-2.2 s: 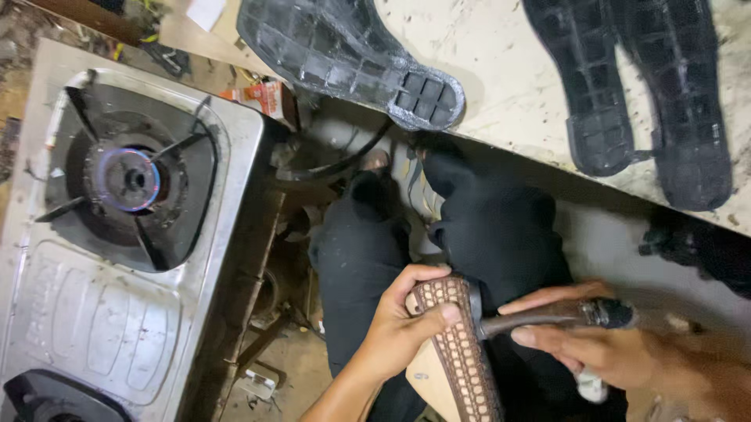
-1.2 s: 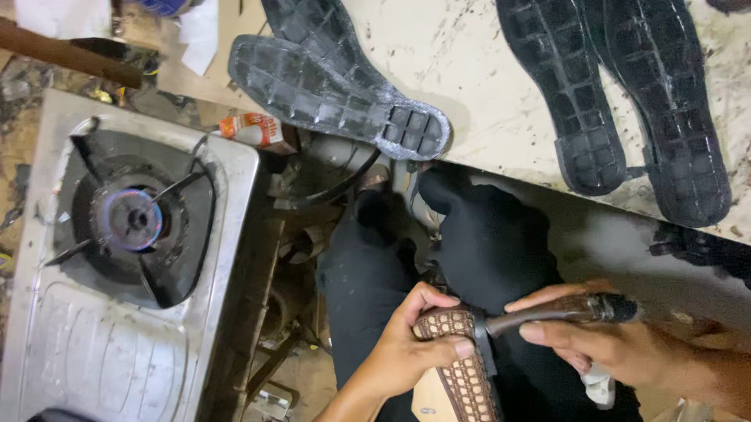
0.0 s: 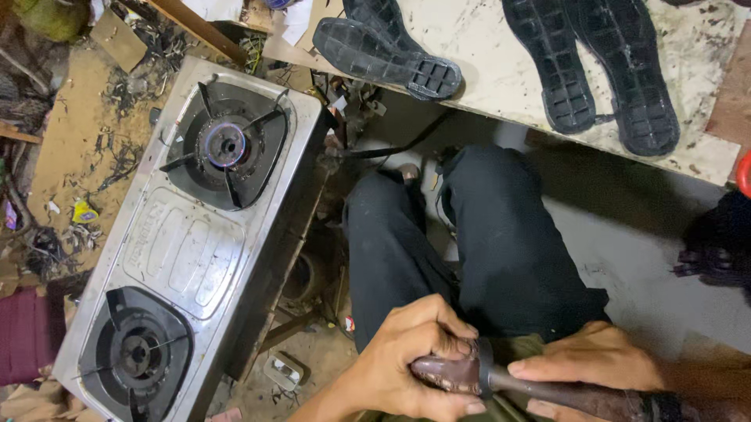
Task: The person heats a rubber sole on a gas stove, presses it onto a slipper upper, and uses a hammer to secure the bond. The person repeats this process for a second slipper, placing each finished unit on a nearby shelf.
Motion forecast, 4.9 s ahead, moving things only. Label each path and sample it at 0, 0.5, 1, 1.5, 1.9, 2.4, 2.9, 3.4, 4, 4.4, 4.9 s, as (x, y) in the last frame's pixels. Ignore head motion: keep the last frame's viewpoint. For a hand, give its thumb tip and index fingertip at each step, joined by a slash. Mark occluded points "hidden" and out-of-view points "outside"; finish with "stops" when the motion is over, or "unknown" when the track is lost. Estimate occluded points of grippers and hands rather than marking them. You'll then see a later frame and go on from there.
brown woven slipper on a last: (458, 373) (445, 364) (461, 286) (463, 284) (458, 295) (455, 298) (461, 289) (444, 228) (437, 205) stops
hammer with white-wrapped handle: (640, 406) (544, 379) (596, 352) (609, 368) (610, 345) (587, 324) (592, 316) (551, 320) (570, 295) (607, 337) (565, 257)
left hand: (473, 409)/(457, 353) (426, 395)/(421, 348) (447, 304)/(463, 286) (474, 325)/(456, 294) (465, 335)/(454, 301) (463, 336)/(451, 302) (472, 334)/(457, 294) (416, 301)/(389, 243) (392, 238)/(379, 214) (395, 240)/(380, 217) (393, 233)/(380, 211)
right hand: (533, 402)/(514, 359) (478, 409)/(455, 300) (533, 350)/(518, 304) (537, 371)/(525, 352) (542, 351)/(529, 337) (527, 336)/(517, 334) (537, 326)/(531, 319) (549, 337)/(540, 299) (500, 297)/(477, 253) (565, 308)/(544, 269) (511, 267)/(504, 235)

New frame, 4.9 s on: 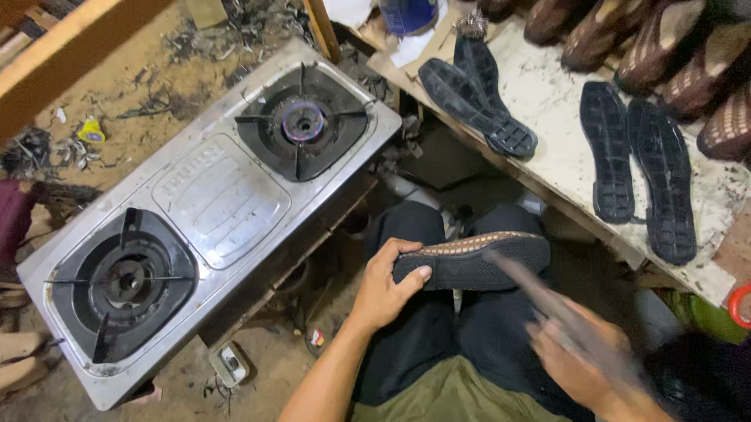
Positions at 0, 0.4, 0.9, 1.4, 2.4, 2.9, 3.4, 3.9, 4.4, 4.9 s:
brown woven slipper on a last: (472, 260) (475, 256) (474, 257) (473, 258) (470, 248) (480, 266) (489, 266) (496, 273) (496, 276) (493, 264)
hammer with white-wrapped handle: (581, 340) (621, 398) (520, 316) (534, 304) (597, 356) (656, 405) (741, 389) outside (654, 337) (618, 330)
left hand: (426, 270)/(417, 248) (426, 257)/(418, 240) (426, 261)/(419, 242) (426, 259)/(423, 242) (451, 290)/(441, 240) (461, 303)/(441, 253) (481, 295)/(490, 228) (483, 305)/(491, 231) (483, 311)/(493, 237) (487, 300)/(500, 244)
right hand: (529, 334)/(529, 304) (565, 385)/(560, 341) (508, 338)/(518, 318) (534, 347)/(542, 322) unknown

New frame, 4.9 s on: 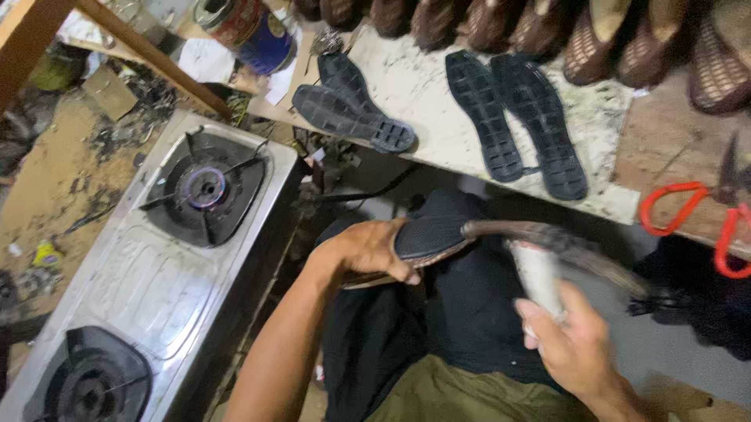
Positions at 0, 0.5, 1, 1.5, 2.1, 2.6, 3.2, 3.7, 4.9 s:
brown woven slipper on a last: (411, 249) (407, 245) (395, 238) (397, 239) (387, 238) (383, 238) (389, 241) (401, 277) (415, 294)
hammer with white-wrapped handle: (540, 270) (555, 345) (485, 271) (548, 327) (441, 278) (421, 285) (393, 293) (586, 219) (641, 166)
left hand: (410, 286)/(417, 226) (405, 281)/(408, 222) (365, 280)/(363, 225) (366, 276)/(364, 224) (358, 286)/(351, 221) (356, 281)/(331, 235) (363, 289)/(335, 240) (367, 338)/(362, 308) (381, 327)/(367, 268)
right hand: (522, 310)/(526, 293) (482, 321)/(493, 297) (482, 325)/(479, 290) (493, 364)/(476, 328) (442, 301)/(444, 278) (460, 303)/(438, 295) (410, 324)/(398, 297) (563, 260)/(584, 261) (610, 197)/(629, 193)

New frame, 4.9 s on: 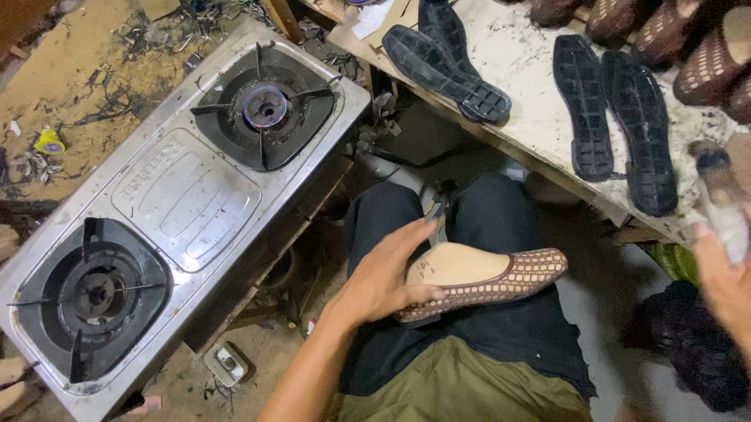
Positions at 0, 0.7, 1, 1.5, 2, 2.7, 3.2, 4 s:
brown woven slipper on a last: (481, 279) (486, 335) (479, 347) (475, 353) (465, 353) (458, 348) (445, 333) (439, 325)
hammer with white-wrapped handle: (724, 211) (732, 234) (732, 234) (732, 234) (732, 234) (732, 234) (715, 206) (548, 328)
left hand: (436, 303)/(433, 241) (467, 342)/(480, 297) (461, 355)/(477, 311) (462, 352)/(480, 315) (450, 348)/(465, 320) (445, 345)/(460, 320) (457, 311)/(460, 259) (473, 322)/(453, 238)
right hand: (683, 233)/(702, 234) (612, 283)/(622, 247) (537, 309)/(522, 261) (532, 303)/(519, 261) (522, 316)/(515, 260) (551, 292)/(549, 256) (697, 215)/(715, 191) (524, 299)/(510, 290)

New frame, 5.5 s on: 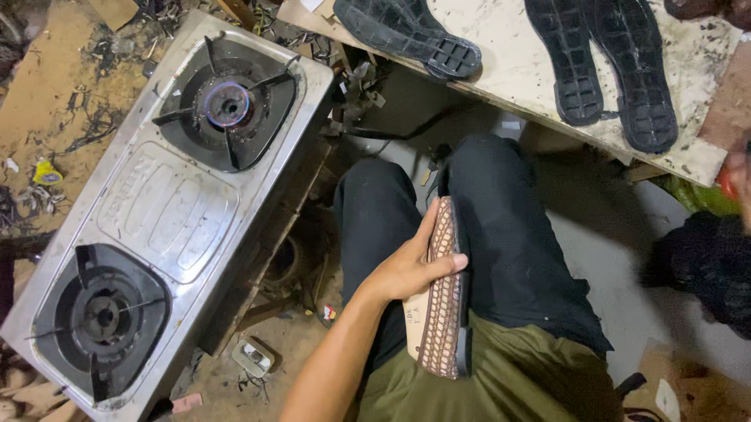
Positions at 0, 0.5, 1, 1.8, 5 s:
brown woven slipper on a last: (440, 293) (444, 278) (491, 236) (492, 244) hidden
left hand: (461, 264)/(433, 200) (426, 229)/(397, 189) (408, 223)/(398, 197) (398, 225)/(412, 209) (449, 132)/(443, 123)

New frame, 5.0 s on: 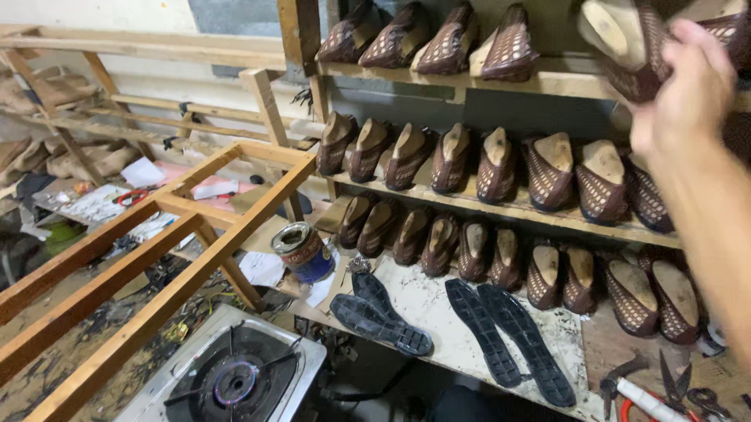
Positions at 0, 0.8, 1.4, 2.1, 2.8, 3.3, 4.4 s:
brown woven slipper on a last: (628, 47) (398, 417) (247, 309) outside (248, 304) (179, 399) outside
black rubber sole: (482, 332) (482, 332) (482, 332) (482, 332) (482, 332) (482, 332) (442, 376)
left hand: (413, 398)/(407, 388) outside (224, 332)/(221, 330) outside (217, 340)/(215, 326) outside outside
right hand: (669, 33)/outside outside/(450, 420) outside outside outside outside (482, 396)/(464, 375)

